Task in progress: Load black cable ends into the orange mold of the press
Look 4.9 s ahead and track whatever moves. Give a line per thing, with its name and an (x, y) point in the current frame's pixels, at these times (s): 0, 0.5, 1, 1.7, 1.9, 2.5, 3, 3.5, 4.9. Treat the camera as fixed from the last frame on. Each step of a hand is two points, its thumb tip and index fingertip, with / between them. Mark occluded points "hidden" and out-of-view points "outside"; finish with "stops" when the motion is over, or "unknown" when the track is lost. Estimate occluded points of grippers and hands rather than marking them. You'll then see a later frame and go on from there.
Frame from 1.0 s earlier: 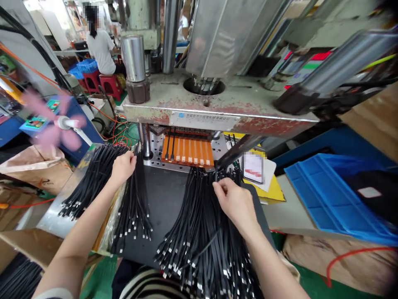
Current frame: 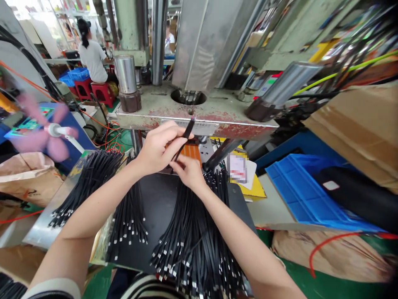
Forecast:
black flat cable pair: (185, 137) (173, 148) (172, 154) (174, 148) stops
black flat cable pair: hidden hidden hidden hidden hidden (198, 165) (195, 137) (182, 147) (182, 151)
left hand: (185, 139)/(188, 141) (169, 173)/(176, 162) (177, 138)/(177, 138) (130, 161)/(129, 163) (144, 166)/(146, 164) (215, 171)/(204, 173) (208, 132)/(209, 131) (176, 169)/(185, 163) (128, 162)/(127, 164)
right hand: (171, 162)/(171, 165) (172, 148)/(170, 146) (174, 150)/(178, 151) (202, 191)/(205, 195) (201, 193)/(202, 198) (202, 171)/(202, 177) (179, 165)/(179, 167) (184, 144)/(182, 146) (214, 183)/(220, 187)

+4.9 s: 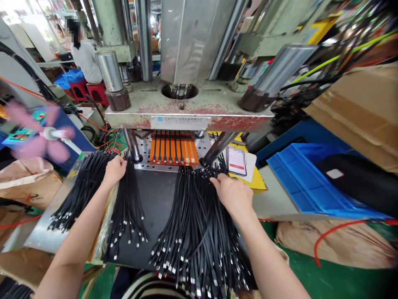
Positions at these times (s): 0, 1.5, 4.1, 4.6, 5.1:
black flat cable pair: hidden (207, 151) (194, 148) stops
left hand: (125, 162)/(123, 164) (222, 142)/(217, 145) (109, 263)/(105, 258) (97, 270)/(94, 266) (74, 275)/(73, 269)
right hand: (212, 179)/(218, 183) (188, 168)/(186, 170) (220, 290)/(219, 298) outside (270, 204)/(268, 195)

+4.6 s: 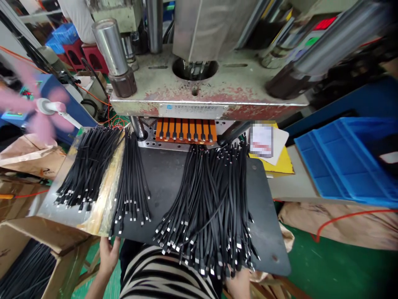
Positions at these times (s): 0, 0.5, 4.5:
left hand: (118, 233)/(115, 229) (101, 235)/(100, 232) (130, 166)/(119, 171)
right hand: (217, 260)/(216, 268) (280, 193)/(279, 184) (255, 184)/(250, 182)

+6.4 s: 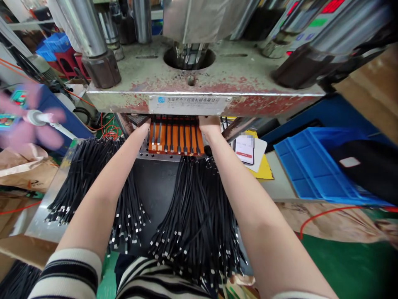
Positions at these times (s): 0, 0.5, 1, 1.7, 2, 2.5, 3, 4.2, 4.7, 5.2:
bunch of black cables: (177, 135) (175, 135) (178, 141) (201, 193) (133, 187) (78, 182) hidden hidden hidden hidden
black flat cable pair: hidden hidden hidden hidden hidden hidden (193, 200) (146, 140) (154, 135) (159, 135)
right hand: (199, 112)/(195, 114) (186, 116)/(186, 121) (196, 120)/(195, 115) (282, 166)/(279, 175) unknown

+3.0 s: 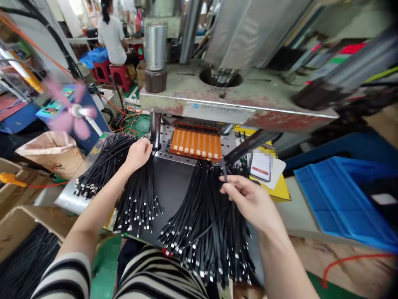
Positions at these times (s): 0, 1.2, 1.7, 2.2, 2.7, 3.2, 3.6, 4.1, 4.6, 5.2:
black flat cable pair: (225, 172) (185, 129) (184, 131) (190, 131) (185, 133) stops
black flat cable pair: hidden hidden hidden hidden hidden hidden (226, 145) (253, 139) (211, 119) (187, 149)
left hand: (152, 146)/(152, 149) (180, 134)/(181, 127) (177, 157)/(183, 147) (185, 141)/(187, 131) (180, 143)/(179, 137) (151, 142)/(149, 146) (213, 155)/(215, 155) (254, 140)/(233, 151) (225, 116)/(225, 106) (190, 159)/(195, 145)
right hand: (223, 182)/(221, 181) (182, 127)/(183, 132) (182, 133)/(181, 133) unknown

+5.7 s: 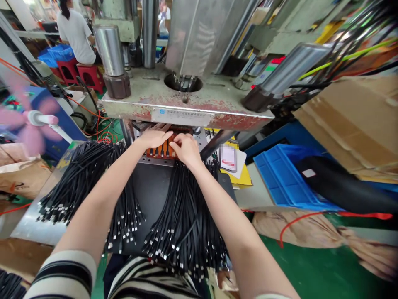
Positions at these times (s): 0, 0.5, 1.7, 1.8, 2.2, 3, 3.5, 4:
black flat cable pair: hidden hidden (192, 126) (187, 133) (178, 146) (178, 143) (178, 143) hidden
black flat cable pair: hidden hidden hidden hidden hidden (194, 171) (176, 166) (201, 147)
left hand: (169, 135)/(169, 131) (123, 154)/(120, 157) (186, 142)/(187, 133) (179, 149)/(182, 144) (175, 164)/(181, 152) (143, 150)/(137, 149) (157, 156)/(153, 160) (233, 126)/(227, 135)
right hand: (174, 145)/(176, 145) (192, 182)/(197, 188) (176, 139)/(176, 144) (175, 137)/(176, 142) (178, 139)/(174, 137) (195, 167)/(195, 171) (179, 177)/(177, 183) (179, 166)/(177, 169)

